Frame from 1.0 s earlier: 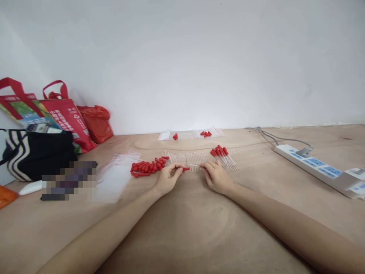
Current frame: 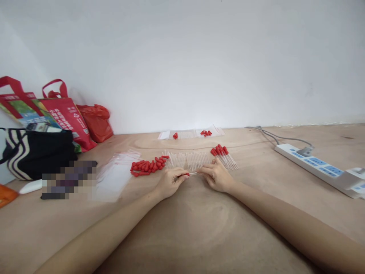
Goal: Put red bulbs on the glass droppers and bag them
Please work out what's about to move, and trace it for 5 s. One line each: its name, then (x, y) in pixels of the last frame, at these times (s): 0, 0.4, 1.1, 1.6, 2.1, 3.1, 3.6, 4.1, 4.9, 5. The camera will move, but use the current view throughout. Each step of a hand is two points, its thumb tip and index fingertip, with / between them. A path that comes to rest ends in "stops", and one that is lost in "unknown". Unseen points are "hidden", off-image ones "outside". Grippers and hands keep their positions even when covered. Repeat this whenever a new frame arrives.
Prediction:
red rubber bulb: (186, 174) (186, 177) (187, 175) (214, 151) hidden hidden hidden hidden hidden hidden
clear glass dropper tube: (194, 174) (194, 176) (194, 176) (218, 157) hidden hidden hidden hidden hidden hidden
red rubber bulb: hidden hidden hidden hidden hidden (166, 153) (180, 167) (182, 171) (186, 177) (186, 178)
clear glass dropper tube: hidden hidden hidden hidden hidden (206, 160) (198, 168) (193, 172) (194, 177) (194, 177)
left hand: (188, 176)/(191, 178) (189, 179)/(191, 180) (186, 177)/(191, 173) (181, 173)/(184, 168) (177, 168)/(175, 162) (169, 155)/(168, 157) (182, 169)/(181, 171) (184, 172)/(184, 167) (189, 179)/(190, 180) (189, 180)/(190, 182)
right hand: (204, 174)/(197, 175) (204, 177)/(198, 178) (199, 176)/(200, 178) (220, 155)/(221, 156) (210, 157)/(213, 159) (206, 161)/(210, 165) (203, 172)/(204, 174) (199, 176)/(199, 177) (200, 177)/(199, 179) (200, 177)/(199, 180)

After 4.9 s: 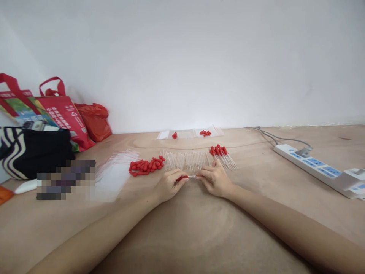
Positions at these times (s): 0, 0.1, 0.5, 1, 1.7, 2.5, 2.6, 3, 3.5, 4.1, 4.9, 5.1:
red rubber bulb: (185, 177) (185, 178) (185, 181) (210, 142) (214, 150) hidden hidden hidden hidden hidden hidden hidden
clear glass dropper tube: (193, 177) (193, 177) (193, 180) (217, 150) (219, 156) hidden hidden hidden hidden hidden hidden hidden
red rubber bulb: hidden hidden hidden hidden hidden (160, 181) (161, 181) (176, 168) (183, 173) (185, 178) (185, 184) (185, 183)
clear glass dropper tube: hidden hidden hidden hidden hidden hidden hidden (201, 165) (194, 171) (193, 177) (194, 182) (193, 181)
left hand: (188, 179)/(189, 180) (188, 180)/(189, 182) (189, 181)/(190, 184) (182, 173)/(183, 162) (181, 175)/(182, 169) (161, 163)/(159, 163) (161, 161)/(160, 162) (176, 170)/(177, 164) (184, 176)/(181, 178) (187, 179)/(190, 181) (190, 185)/(190, 187) (189, 184)/(189, 185)
right hand: (199, 177)/(198, 179) (199, 177)/(198, 180) (197, 178)/(197, 184) (218, 153)/(216, 155) (219, 155)/(220, 157) (210, 158)/(213, 160) (210, 158)/(212, 160) (209, 171)/(203, 167) (204, 174)/(199, 174) (205, 178)/(196, 178) (198, 182)/(197, 186) (197, 181)/(197, 186)

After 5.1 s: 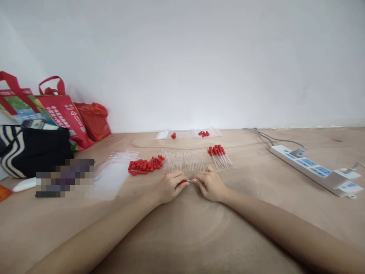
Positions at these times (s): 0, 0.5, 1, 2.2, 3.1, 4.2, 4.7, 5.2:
red rubber bulb: (184, 182) (202, 151) (206, 151) (207, 151) (207, 151) (207, 151) hidden hidden
clear glass dropper tube: (192, 180) (208, 157) (210, 158) (210, 161) (210, 161) (210, 161) hidden hidden
red rubber bulb: hidden hidden hidden (187, 176) (189, 184) (186, 180) (215, 146) (215, 149)
clear glass dropper tube: hidden hidden hidden (197, 174) (195, 182) (193, 181) (219, 153) (218, 155)
left hand: (188, 183)/(188, 184) (179, 181)/(175, 165) (172, 179)/(166, 173) (189, 178)/(191, 177) (191, 183)/(192, 186) (189, 181)/(190, 183) (177, 177)/(178, 164) (175, 173)/(171, 163)
right hand: (195, 180)/(195, 185) (209, 160)/(208, 161) (210, 155)/(210, 156) (203, 177)/(203, 178) (201, 180)/(202, 183) (196, 183)/(196, 187) (218, 153)/(218, 153) (212, 154)/(216, 155)

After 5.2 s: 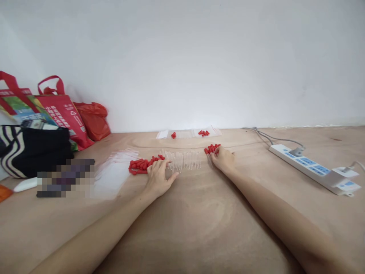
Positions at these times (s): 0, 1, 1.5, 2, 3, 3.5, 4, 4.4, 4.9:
red rubber bulb: hidden hidden (181, 178) (184, 178) (186, 180) (186, 183) (186, 187) (185, 181) (216, 147)
clear glass dropper tube: hidden hidden (202, 162) (200, 170) (193, 180) (194, 182) (194, 186) (192, 182) (220, 154)
left hand: (175, 173)/(171, 163) (160, 159)/(156, 162) (176, 180)/(178, 178) (186, 179)/(187, 180) (188, 181)/(190, 182) (189, 184)/(189, 185) (190, 187)/(190, 190) (188, 183)/(190, 182) (180, 177)/(182, 170)
right hand: (212, 153)/(215, 154) (200, 159)/(201, 161) (206, 165)/(205, 167) (205, 174)/(199, 173) (202, 181)/(194, 180) (202, 183)/(198, 185) (198, 187)/(196, 191) (196, 185)/(194, 185) (219, 153)/(218, 153)

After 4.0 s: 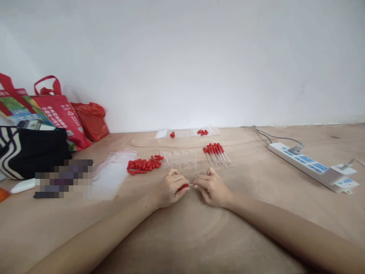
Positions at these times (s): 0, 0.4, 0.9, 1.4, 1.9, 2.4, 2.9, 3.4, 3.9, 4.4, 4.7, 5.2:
red rubber bulb: (185, 186) (184, 180) (215, 147) (213, 149) hidden hidden hidden hidden hidden hidden hidden hidden
clear glass dropper tube: (192, 186) (191, 181) (219, 153) hidden hidden hidden hidden hidden hidden hidden hidden hidden
red rubber bulb: hidden hidden hidden hidden hidden hidden hidden (160, 156) (183, 171) (185, 173) (186, 178) (185, 180)
clear glass dropper tube: hidden hidden hidden hidden hidden (195, 157) (199, 161) (203, 163) (197, 169) (193, 173) (193, 179) (194, 180)
left hand: (188, 187)/(188, 190) (187, 182)/(188, 182) (178, 177)/(180, 170) (178, 177)/(179, 172) (165, 165)/(161, 163) (162, 163)/(158, 161) (161, 159)/(162, 159) (164, 158)/(163, 158) (183, 174)/(182, 172) (184, 174)/(189, 173) (186, 178)/(190, 181) (188, 181)/(190, 182)
right hand: (197, 186)/(195, 190) (195, 185)/(192, 185) (218, 153)/(216, 152) (213, 154)/(214, 154) (197, 156)/(200, 160) (195, 158)/(198, 161) (200, 164)/(204, 167) (207, 168)/(209, 170) (201, 172)/(203, 173) (198, 175)/(199, 177) (197, 178)/(198, 181) (196, 179)/(197, 182)

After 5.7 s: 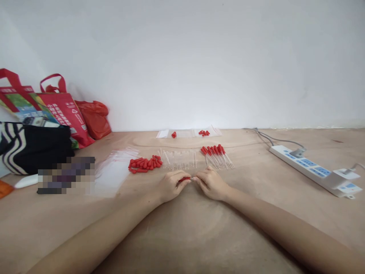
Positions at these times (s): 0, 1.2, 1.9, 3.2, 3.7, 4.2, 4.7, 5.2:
red rubber bulb: hidden hidden (151, 156) (188, 180) (186, 184) (186, 179) (219, 149) hidden
clear glass dropper tube: hidden hidden (193, 156) (194, 179) (194, 183) (193, 179) (223, 155) hidden
left hand: (189, 181)/(192, 181) (170, 165)/(167, 168) (155, 157)/(153, 158) (189, 182)/(190, 185) (190, 185)/(188, 190) (188, 181)/(190, 179) (185, 179)/(187, 178) (184, 179)/(187, 178)
right hand: (195, 179)/(194, 184) (201, 156)/(203, 158) (195, 156)/(197, 160) (200, 179)/(194, 179) (198, 183)/(196, 186) (198, 180)/(195, 180) (222, 154)/(221, 154) (208, 155)/(209, 156)

